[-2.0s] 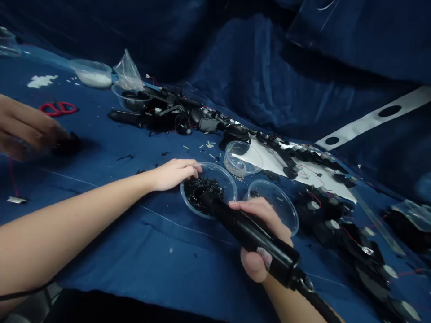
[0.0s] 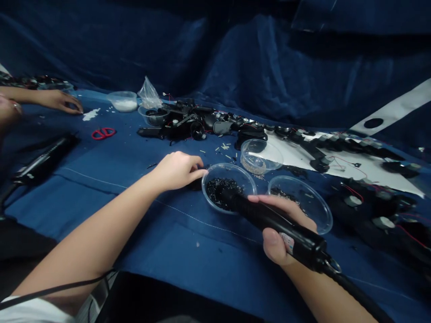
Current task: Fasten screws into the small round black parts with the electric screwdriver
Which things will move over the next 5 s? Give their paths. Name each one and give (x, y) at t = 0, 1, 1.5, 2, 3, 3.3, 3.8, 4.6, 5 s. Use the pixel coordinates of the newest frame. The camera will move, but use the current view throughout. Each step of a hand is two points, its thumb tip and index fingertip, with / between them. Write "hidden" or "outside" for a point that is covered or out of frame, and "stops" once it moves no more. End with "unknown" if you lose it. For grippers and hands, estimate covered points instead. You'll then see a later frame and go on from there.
black electric screwdriver: (279, 228) (294, 210) (297, 208) (297, 213) (270, 275) (249, 281) (253, 239) (251, 234) (249, 232)
left hand: (204, 171)/(199, 166) (187, 173)/(194, 170) (194, 179)/(195, 178) (180, 180)/(189, 173) (167, 188)/(175, 185) (171, 187)/(171, 189) (175, 182)/(180, 182) (188, 182)/(193, 180) (189, 181)/(189, 185)
right hand: (260, 225)/(258, 198) (329, 222)/(291, 189) (334, 222)/(298, 188) (338, 226)/(298, 189) (304, 311)/(305, 281) outside/(239, 248) (248, 259)/(255, 212) (241, 250)/(248, 206) (238, 248)/(246, 204)

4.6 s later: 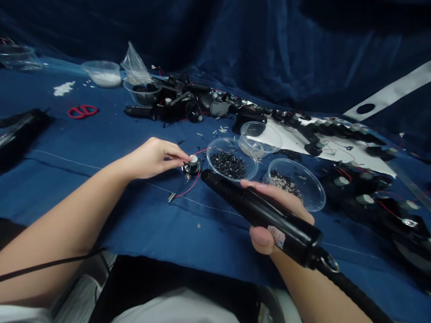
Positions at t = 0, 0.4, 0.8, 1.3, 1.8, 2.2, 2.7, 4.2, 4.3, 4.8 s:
black electric screwdriver: (261, 214) (261, 212) (259, 211) (260, 212) (259, 210) (259, 211) (284, 208) (361, 165) (363, 166) (365, 166)
left hand: (186, 165)/(191, 164) (187, 165)/(187, 169) (187, 168)/(188, 172) (180, 166)/(183, 165) (185, 177)/(185, 179) (179, 166)/(169, 172) (147, 143)/(149, 140) (273, 171)/(274, 179) (275, 173)/(277, 181) (281, 175)/(278, 181)
right hand: (251, 229)/(258, 186) (249, 228)/(257, 184) (246, 226)/(254, 184) (247, 228)/(256, 185) (245, 225)/(253, 184) (245, 228)/(254, 184) (304, 227)/(275, 185) outside/(380, 165) outside/(380, 164) outside/(383, 165)

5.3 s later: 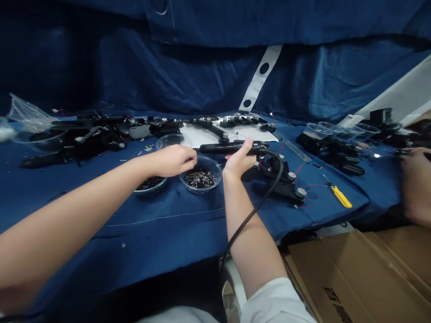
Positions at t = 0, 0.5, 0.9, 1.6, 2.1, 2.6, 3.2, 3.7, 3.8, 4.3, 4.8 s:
black electric screwdriver: (228, 149) (216, 154) (173, 160) (177, 165) (178, 162) (177, 162) (176, 162) (183, 159) (184, 159) stops
tiny screw: hidden hidden (103, 175) (105, 179) (102, 174) (101, 174) (104, 174) (120, 168) (121, 167) stops
left hand: (194, 164)/(190, 169) (97, 172)/(95, 172) (98, 172)/(101, 169) (101, 171)/(103, 171) (95, 175)/(99, 172) (94, 175)/(98, 173) (103, 175)/(105, 174) (91, 171)/(99, 168) (106, 184)/(112, 181) (112, 197)/(124, 193) (111, 194)/(120, 191)
right hand: (253, 137)/(239, 143) (251, 139)/(226, 142) (202, 143)/(180, 149) (205, 147)/(185, 153) (211, 147)/(186, 153) (209, 147)/(186, 153) (209, 147)/(184, 153) (214, 146)/(194, 152) (215, 146)/(194, 151) (217, 146)/(195, 150) (217, 145)/(197, 147)

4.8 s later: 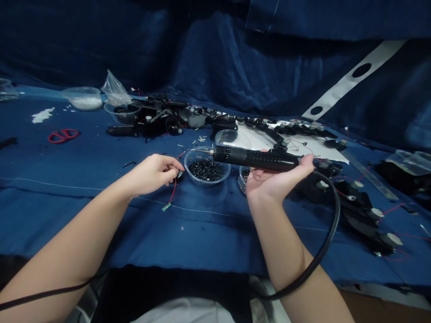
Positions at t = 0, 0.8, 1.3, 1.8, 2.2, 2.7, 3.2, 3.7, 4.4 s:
black electric screwdriver: (261, 159) (259, 159) (257, 159) (250, 166) stops
tiny screw: (193, 149) (191, 152) (186, 155) (178, 168) (179, 168) (179, 169) (174, 175) (175, 176) hidden
left hand: (178, 174)/(185, 174) (178, 159)/(174, 159) (175, 166)/(169, 165) (164, 181)/(168, 179) (168, 180)/(171, 179) (166, 176)/(171, 176) (170, 173)/(173, 173) (171, 175)/(177, 175) (174, 175)/(178, 177)
right hand: (315, 154)/(278, 150) (314, 153)/(277, 150) (311, 153)/(274, 150) (302, 154)/(264, 155) (301, 153)/(263, 155) (303, 154)/(262, 158) (301, 154)/(260, 156) (299, 153)/(260, 157) (298, 154)/(262, 157)

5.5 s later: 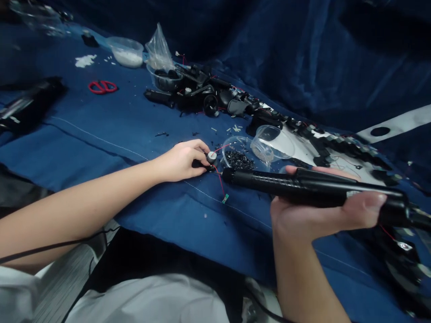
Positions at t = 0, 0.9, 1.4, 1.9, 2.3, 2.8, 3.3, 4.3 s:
black electric screwdriver: (310, 189) (301, 194) (299, 192) (297, 193) (293, 191) (307, 190) (315, 190) (316, 187)
left hand: (204, 168)/(208, 168) (206, 169)/(208, 169) (206, 170)/(209, 169) (207, 167)/(210, 168) (206, 167)/(209, 167) (204, 175)/(210, 175) (209, 175)/(210, 176) (205, 167)/(210, 161)
right hand: (380, 188)/(321, 174) (362, 193)/(309, 175) (363, 196)/(306, 174) (354, 193)/(303, 178) (349, 193)/(300, 175) (383, 187)/(317, 175) (397, 190)/(326, 176) (425, 191)/(349, 175)

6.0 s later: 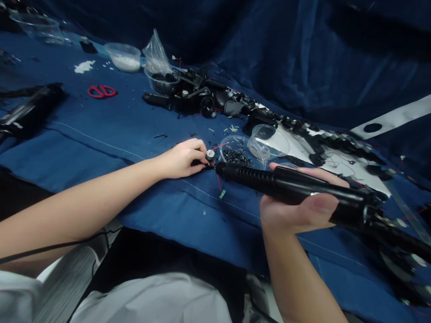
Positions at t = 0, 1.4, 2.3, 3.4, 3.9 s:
black electric screwdriver: (293, 187) (284, 185) (285, 186) (275, 150) (263, 112)
right hand: (340, 183)/(303, 171) (312, 188)/(288, 170) (318, 191)/(295, 167) (278, 132)/(271, 133) (264, 87)/(259, 110)

